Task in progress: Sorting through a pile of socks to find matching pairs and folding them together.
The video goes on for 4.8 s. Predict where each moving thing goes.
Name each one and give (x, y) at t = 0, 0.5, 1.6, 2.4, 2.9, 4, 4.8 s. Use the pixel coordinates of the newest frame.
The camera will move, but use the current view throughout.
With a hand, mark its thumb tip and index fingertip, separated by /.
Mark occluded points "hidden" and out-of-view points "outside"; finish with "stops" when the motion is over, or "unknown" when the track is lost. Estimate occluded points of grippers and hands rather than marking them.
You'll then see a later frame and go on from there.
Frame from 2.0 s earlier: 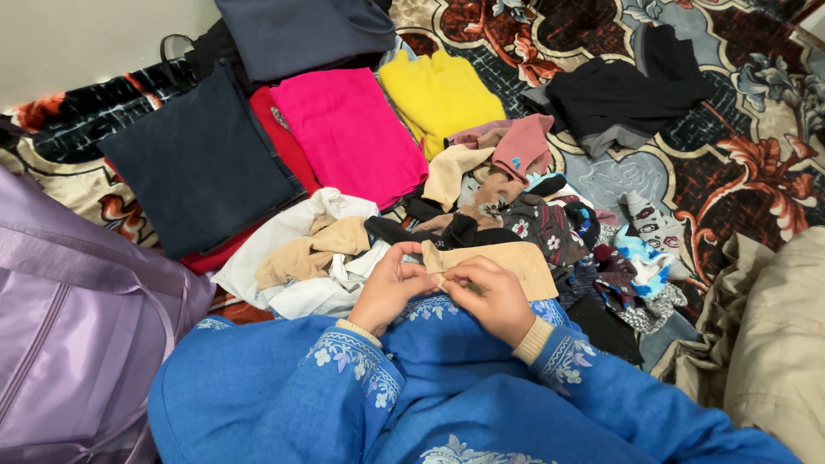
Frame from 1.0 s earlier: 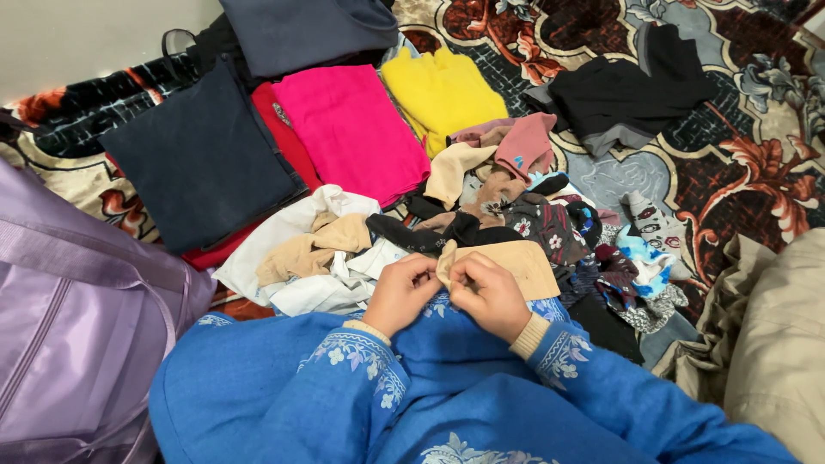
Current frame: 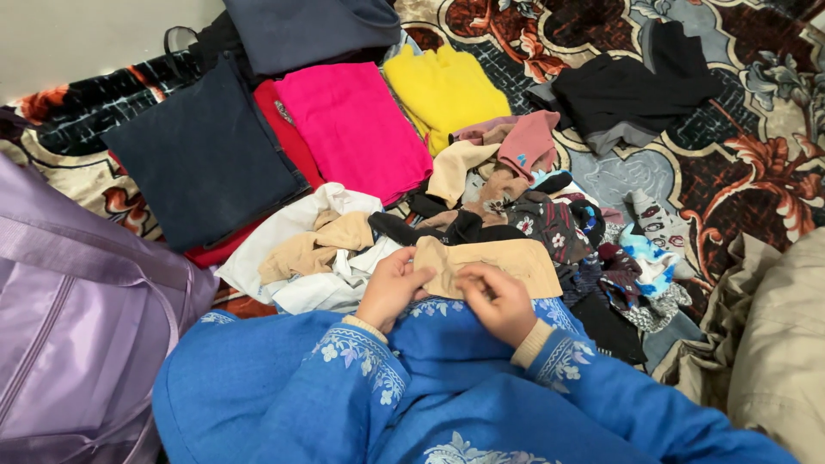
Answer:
beige sock: (492, 263) (484, 267) (482, 266) (491, 267) (470, 274) (503, 267) (505, 267)
left hand: (433, 271)/(430, 255) (410, 288)/(410, 246) (403, 254)/(402, 257) (416, 273)/(424, 265) (415, 297)/(419, 276) (427, 259)/(434, 258) (440, 278)/(438, 269)
right hand: (461, 282)/(457, 275) (442, 302)/(443, 299) (444, 297)/(443, 294) (435, 309)/(430, 284) (471, 272)/(474, 256) (435, 276)/(439, 264) (443, 266)/(434, 277)

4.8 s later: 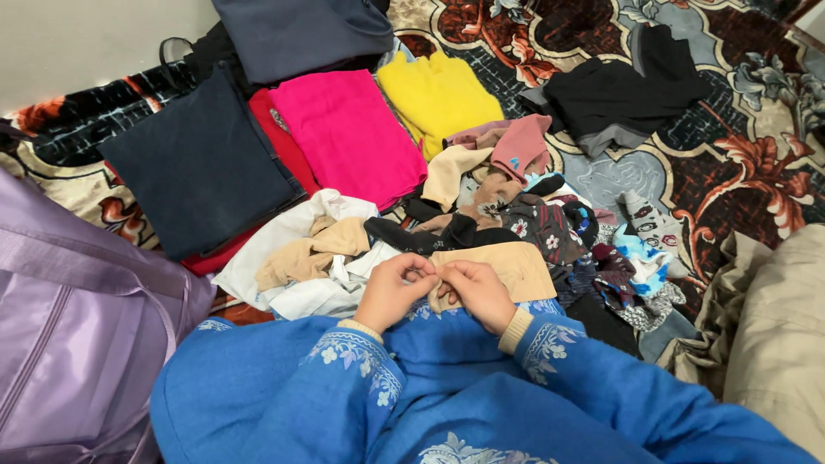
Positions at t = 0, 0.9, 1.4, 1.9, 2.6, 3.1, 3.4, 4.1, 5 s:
beige sock: (500, 268) (500, 270) (498, 271) (492, 268) (490, 267) (491, 269) (491, 268) (490, 267) (464, 273)
left hand: (435, 280)/(433, 271) (432, 276)/(430, 276) (419, 265)/(423, 267) (406, 259)/(412, 260) (406, 265)/(406, 258) (402, 265)/(415, 264) (407, 276)/(419, 259) (408, 276)/(417, 260) (411, 287)/(417, 261)
right hand: (439, 269)/(430, 280) (444, 273)/(436, 273) (431, 282)/(434, 266) (442, 273)/(443, 269) (441, 281)/(437, 277) (438, 282)/(436, 267) (437, 285)/(436, 274) (443, 278)/(441, 271) (465, 268)/(466, 260)

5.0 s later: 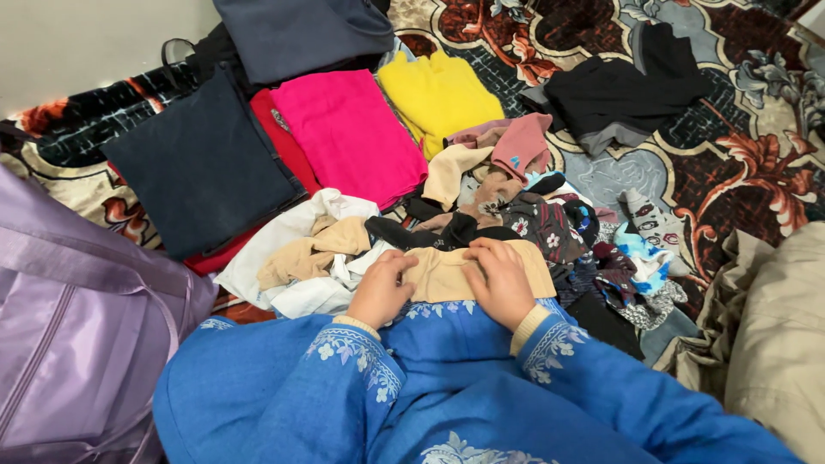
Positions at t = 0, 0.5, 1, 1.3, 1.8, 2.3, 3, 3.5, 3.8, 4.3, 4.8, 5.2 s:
beige sock: (464, 272) (461, 266) (499, 267) (499, 267) (499, 267) (499, 265) (453, 273) (487, 272) (515, 281) (505, 285) stops
beige sock: hidden hidden hidden hidden hidden hidden hidden hidden hidden hidden (592, 137) (530, 141)
left hand: (411, 286)/(417, 260) (410, 288)/(417, 262) (410, 289)/(419, 263) (409, 288)/(419, 264) (405, 287)/(415, 263) (407, 290)/(415, 265) (403, 291)/(413, 266) (410, 293)/(412, 269) (424, 312)/(429, 285) (403, 294)/(411, 276) (410, 284)/(420, 272) (445, 265)/(396, 206)
right hand: (465, 267)/(466, 259) (446, 277)/(450, 277) (429, 284)/(440, 272) (431, 278)/(435, 277) (437, 275)/(443, 278) (445, 276)/(442, 266) (455, 271)/(456, 268) (527, 254)/(531, 261) (550, 265)/(566, 280) (536, 195)/(539, 207) (611, 133)/(605, 131) (581, 124)/(555, 113)

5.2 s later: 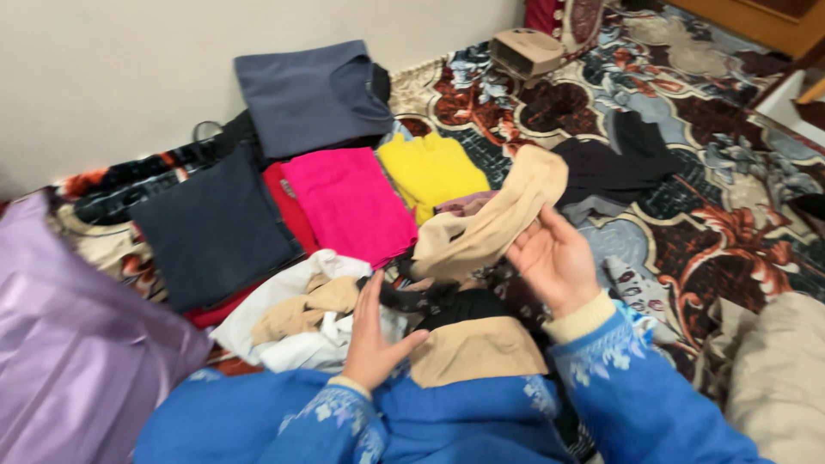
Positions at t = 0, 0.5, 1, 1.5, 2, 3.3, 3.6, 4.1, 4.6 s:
beige sock: (500, 219) (477, 296) (482, 314) (464, 346) (472, 340) (475, 359) (476, 362) (475, 356) (472, 354)
left hand: (424, 331)/(381, 273) (407, 338)/(431, 337) (394, 330)/(407, 330) (384, 328)/(390, 308) (415, 354)/(399, 327) (406, 340)/(410, 331) (411, 350)/(424, 341) (408, 356)/(416, 326) (409, 358)/(405, 317)
right hand: (543, 205)/(520, 196) (540, 259)/(526, 253) (568, 287)/(574, 290) (526, 343)/(531, 363) (541, 322)/(537, 325) (522, 341)/(536, 361) (529, 341)/(524, 340) (538, 337)/(534, 344) (542, 333)/(550, 333)

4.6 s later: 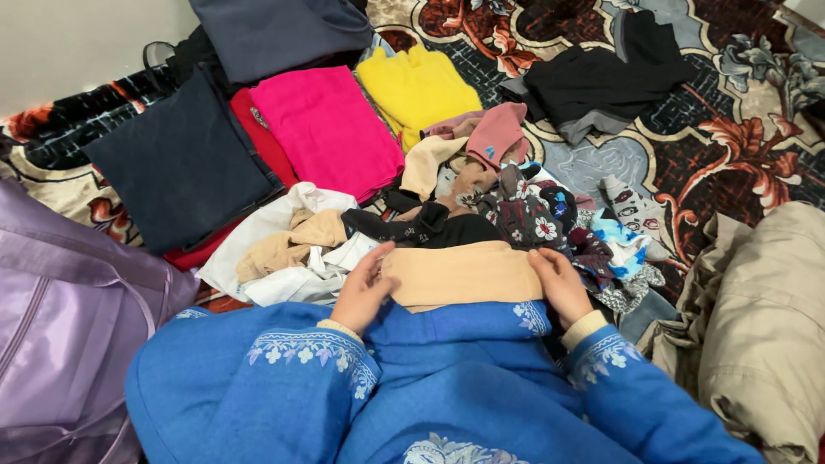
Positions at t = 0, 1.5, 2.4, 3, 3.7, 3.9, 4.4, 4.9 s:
beige sock: (449, 274) (449, 274) (449, 274) (449, 274) (397, 260) (404, 266) (408, 266) (393, 266)
beige sock: (460, 276) (459, 276) (455, 254) (436, 279) (520, 248) (486, 263) (503, 266) (512, 268)
left hand: (396, 282)/(390, 243) (393, 280)/(387, 277) (406, 286)/(406, 258) (442, 297)/(447, 286) (340, 259)/(339, 243) (396, 256)/(392, 248) (472, 282)/(463, 277) (487, 282)/(463, 263)
right hand: (532, 252)/(540, 252) (532, 273)/(535, 269) (500, 260)/(494, 249) (452, 294)/(432, 265) (540, 245)/(529, 229) (500, 267)/(484, 244) (505, 266)/(508, 253) (521, 258)/(516, 257)

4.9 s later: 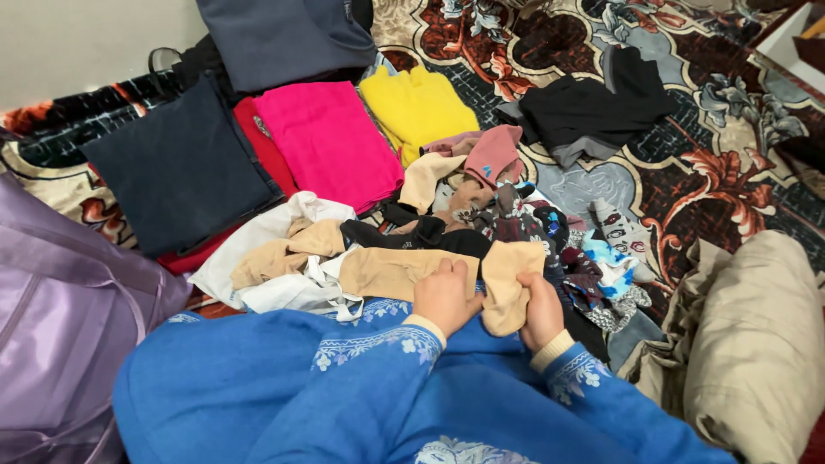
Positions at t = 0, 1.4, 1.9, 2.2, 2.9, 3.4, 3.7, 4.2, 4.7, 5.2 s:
beige sock: (405, 272) (399, 266) (388, 267) (384, 268) (391, 267) (391, 271) (392, 269) (412, 260) (392, 271) (399, 265)
beige sock: (508, 282) (508, 264) (466, 276) (472, 265) (472, 280) (472, 285) (464, 286) (477, 276) (465, 275) (460, 267)
left hand: (484, 296)/(460, 276) (461, 292)/(455, 265) (442, 278)/(446, 277) (428, 269)/(437, 264) (450, 283)/(445, 261) (451, 294)/(454, 284) (444, 284)/(454, 275) (456, 287)/(457, 271) (465, 288)/(456, 268) (450, 285)/(446, 249)
right hand: (517, 273)/(511, 272) (518, 275)/(514, 260) (466, 284)/(476, 305) (478, 262)/(474, 299) (470, 282)/(467, 303) (476, 290)/(466, 284) (467, 298)/(470, 301) (479, 294)/(487, 287) (484, 279)/(488, 256) (481, 280)/(469, 277)

